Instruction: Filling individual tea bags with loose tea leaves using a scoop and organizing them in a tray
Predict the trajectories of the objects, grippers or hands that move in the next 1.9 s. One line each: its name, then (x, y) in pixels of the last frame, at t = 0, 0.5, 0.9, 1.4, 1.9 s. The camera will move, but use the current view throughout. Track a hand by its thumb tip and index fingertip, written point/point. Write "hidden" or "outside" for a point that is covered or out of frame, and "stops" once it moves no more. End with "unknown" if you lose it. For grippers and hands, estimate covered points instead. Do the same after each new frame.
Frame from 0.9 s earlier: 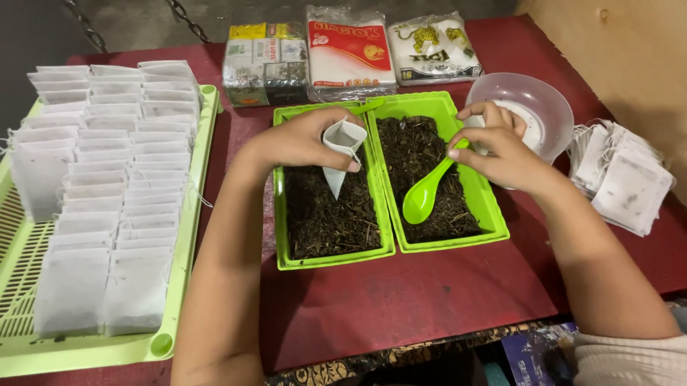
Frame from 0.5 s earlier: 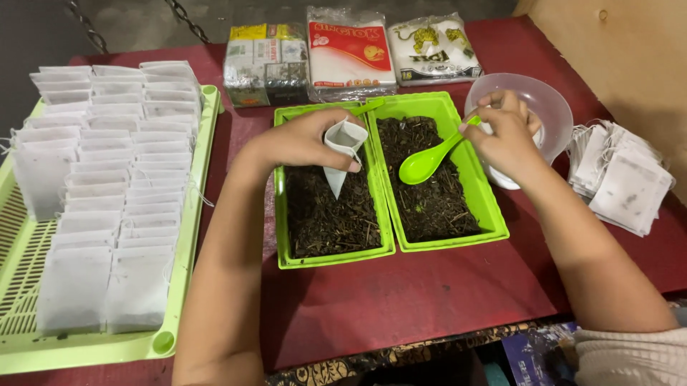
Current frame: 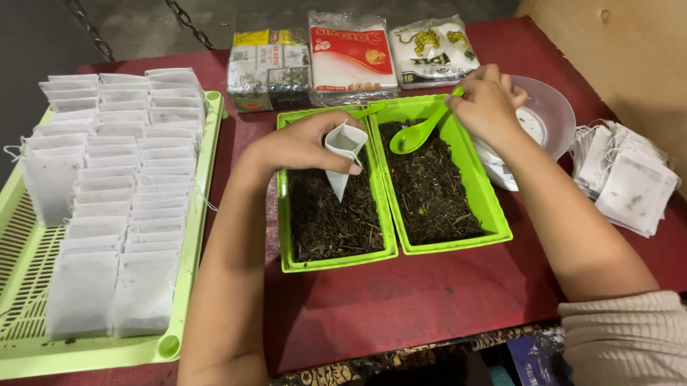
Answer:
white tea bag: (342, 158) (342, 155) (372, 139) (390, 125) (391, 123)
green plastic scoop: (423, 128) (419, 125) (445, 114) stops
left hand: (356, 170)/(361, 143) (356, 168)/(362, 137) (394, 147)/(370, 121) (386, 147)/(387, 128) (372, 160)/(375, 129)
right hand: (445, 101)/(452, 95) (436, 102)/(450, 79) (376, 181)/(381, 144) (393, 147)/(392, 116) (388, 153)/(393, 107)

